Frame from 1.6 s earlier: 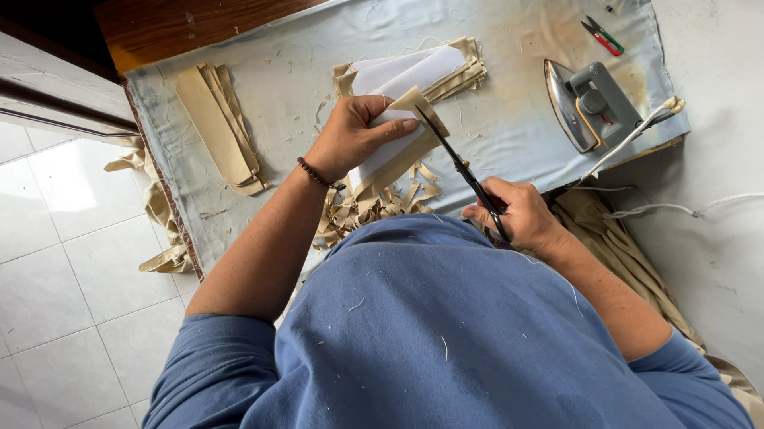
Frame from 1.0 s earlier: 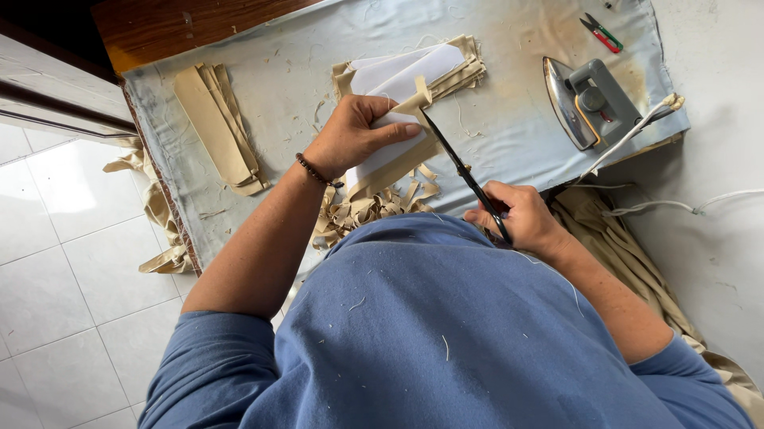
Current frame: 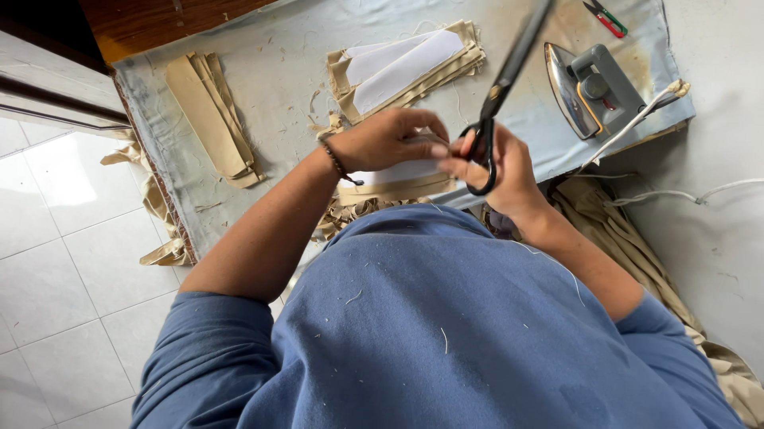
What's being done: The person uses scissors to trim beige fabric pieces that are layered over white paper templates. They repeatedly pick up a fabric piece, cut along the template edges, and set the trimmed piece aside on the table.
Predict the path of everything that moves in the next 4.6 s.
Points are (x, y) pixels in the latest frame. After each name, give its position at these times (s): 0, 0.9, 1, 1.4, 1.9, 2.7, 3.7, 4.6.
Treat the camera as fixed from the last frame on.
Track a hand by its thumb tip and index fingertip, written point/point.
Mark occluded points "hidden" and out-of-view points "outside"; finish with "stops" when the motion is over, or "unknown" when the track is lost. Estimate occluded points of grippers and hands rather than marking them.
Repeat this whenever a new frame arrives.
black tailor scissors: (495, 98) (464, 148) (452, 146) (444, 142) (446, 149) (462, 158) (456, 160) (460, 153)
beige fabric piece with white template: (396, 176) (363, 119) (364, 109) (376, 124) (375, 124) (373, 153) (383, 163) (382, 162)
left hand: (449, 151)/(452, 142) (376, 97)/(362, 97) (382, 101)/(367, 102) (394, 104)/(379, 112) (392, 101)/(377, 114) (401, 134)/(396, 139) (413, 144)/(407, 144) (400, 127)/(401, 133)
right hand: (436, 166)/(462, 153) (455, 191)/(471, 185) (447, 195)/(465, 181) (440, 185)/(461, 178) (446, 186)/(470, 189) (470, 198)/(490, 188) (463, 197)/(486, 190) (461, 190)/(484, 193)

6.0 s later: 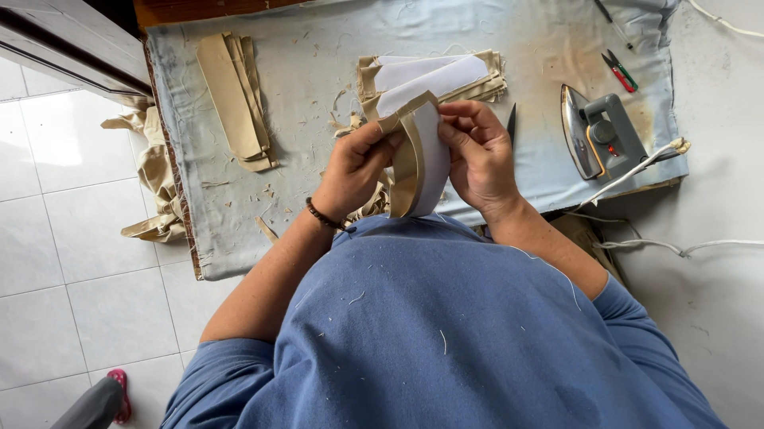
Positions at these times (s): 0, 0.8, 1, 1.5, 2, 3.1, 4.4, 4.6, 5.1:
beige fabric piece with white template: (418, 155) (397, 164) (394, 153) (404, 173) (419, 171) (421, 147) (446, 130) (473, 116) (452, 126)
left hand: (398, 137)/(411, 129) (411, 135)/(419, 105) (406, 124)/(405, 104) (402, 134)/(408, 116) (409, 130)/(415, 139) (417, 131)/(412, 101) (377, 144)/(396, 130) (384, 148)/(400, 162) (397, 191)/(409, 154)
right hand: (444, 126)/(445, 109) (429, 135)/(424, 129) (402, 164)/(435, 124) (423, 134)/(413, 123) (439, 130)/(446, 116) (463, 117)/(458, 104) (518, 61)/(521, 69) (565, 31)/(563, 43) (492, 79)/(490, 85)

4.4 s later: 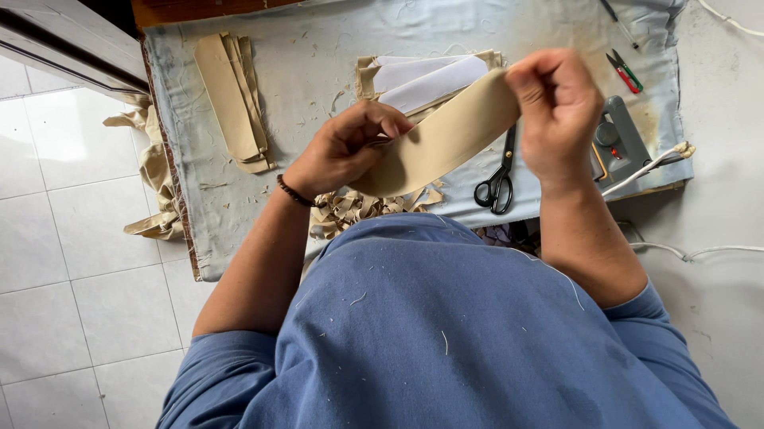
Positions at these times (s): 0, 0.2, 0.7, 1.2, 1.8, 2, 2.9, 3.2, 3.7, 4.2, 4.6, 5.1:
beige fabric piece with white template: (442, 137) (469, 123) (448, 133) (436, 125) (437, 107) (429, 106) (424, 113) (448, 151) (398, 94) (422, 101) (422, 107) (417, 126)
left hand: (372, 150)/(390, 137) (378, 155)/(395, 169) (387, 204)/(401, 165) (423, 128)/(413, 123) (429, 123)/(417, 99) (413, 95)/(395, 89) (411, 99)/(410, 83) (418, 109)/(419, 113) (310, 65)/(309, 53) (342, 87)/(333, 92) (332, 91)/(326, 101) (335, 140)/(328, 120)
right hand: (515, 67)/(519, 74) (565, 35)/(564, 48) (491, 82)/(490, 88) (451, 113)/(448, 116) (449, 96)/(461, 101) (420, 124)/(457, 116) (418, 134)/(436, 116) (435, 104)/(438, 108) (475, 116)/(484, 97) (509, 89)/(510, 97) (511, 85)/(513, 102) (488, 91)/(496, 91)

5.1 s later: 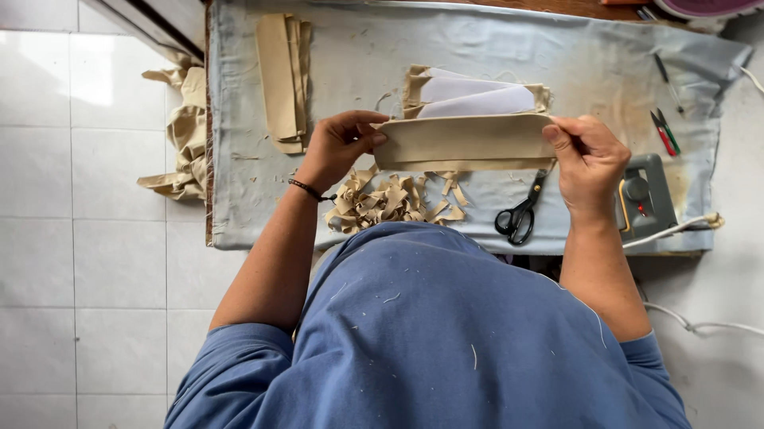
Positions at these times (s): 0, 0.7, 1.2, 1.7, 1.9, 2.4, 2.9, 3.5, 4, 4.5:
black tailor scissors: (530, 200) (530, 200) (530, 200) (538, 194) (536, 195) (502, 152) (516, 109) (500, 175) (506, 174) (509, 178)
beige fabric piece with white template: (463, 142) (264, 70) (272, 74) stops
beige fabric piece with white template: (477, 102) (477, 102) (477, 102) (484, 111) (468, 122) (428, 181) (430, 142) (425, 122) (430, 135) (431, 133)
left hand: (383, 138)/(381, 118) (275, 120)/(272, 125) (291, 112)/(278, 123) (435, 119)/(437, 106) (427, 143)/(438, 118) (405, 192)/(422, 168) (454, 133)/(451, 119) (443, 113)/(439, 102) (448, 122)/(447, 111) (448, 121)/(449, 106)
right hand: (545, 124)/(553, 125) (496, 122)/(492, 114) (524, 194)/(528, 194) (506, 224)/(528, 221) (514, 222)/(524, 222) (471, 159)/(475, 168) (444, 151)/(470, 140) (485, 225)/(501, 207) (496, 219)/(513, 212) (498, 218)/(517, 217)

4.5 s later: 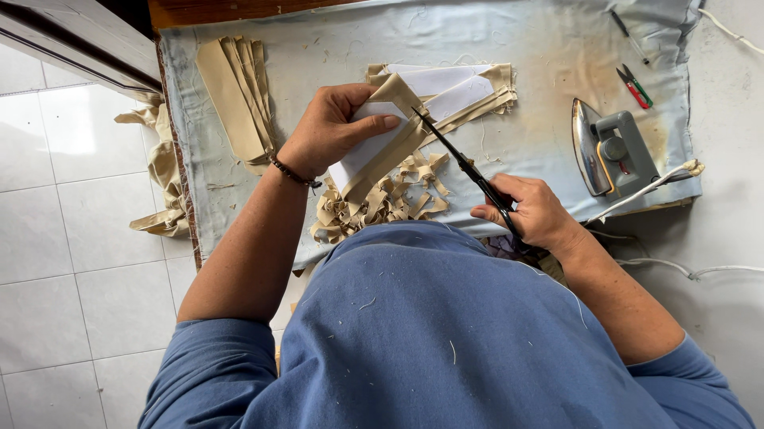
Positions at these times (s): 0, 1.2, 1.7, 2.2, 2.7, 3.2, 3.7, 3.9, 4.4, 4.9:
black tailor scissors: (469, 168) (462, 182) (472, 178) (476, 179) (548, 103) (475, 172) (442, 167) (442, 170) (445, 180) (455, 180)
beige fabric piece with white template: (377, 139) (379, 159) (373, 172) (376, 176) (422, 161) (371, 137) (381, 145) (381, 141) (372, 147) (375, 173)
left hand: (396, 123)/(395, 107) (404, 133)/(405, 132) (409, 160)/(408, 154) (409, 165)/(410, 159) (393, 195)/(400, 154) (361, 114)/(356, 83) (404, 128)/(388, 133) (404, 128)/(387, 135) (393, 119)/(378, 134) (409, 150)/(399, 152)
right hand: (471, 207)/(491, 203) (463, 223)/(483, 218) (479, 216)/(509, 206) (486, 213)/(514, 209) (479, 143)/(509, 145) (456, 210)/(469, 210) (437, 206)/(458, 203) (440, 205)/(460, 206) (445, 218)/(462, 218) (463, 217)/(486, 210)

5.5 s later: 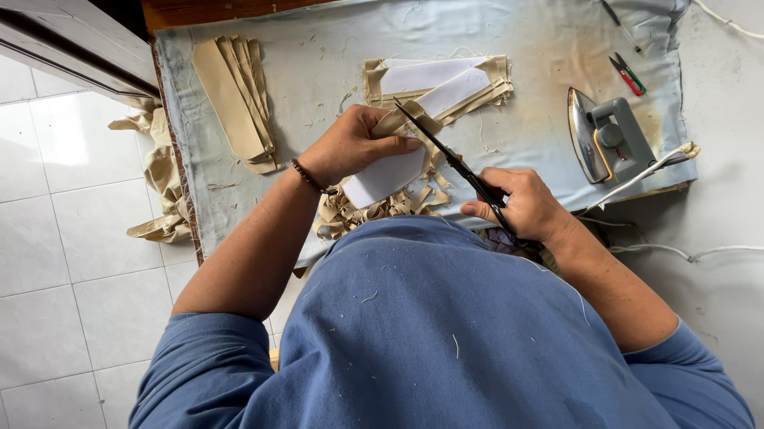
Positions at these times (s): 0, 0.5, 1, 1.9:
black tailor scissors: (458, 164) (456, 168) (459, 176) (520, 147)
beige fabric piece with white template: (387, 164) (379, 167) (379, 170) (398, 133)
left hand: (416, 146)/(407, 150) (408, 148)/(401, 150) (407, 137)/(402, 152) (377, 103)/(391, 111)
right hand: (462, 205)/(486, 200) (461, 202)/(486, 204) (466, 214)/(486, 213) (495, 179)/(521, 155)

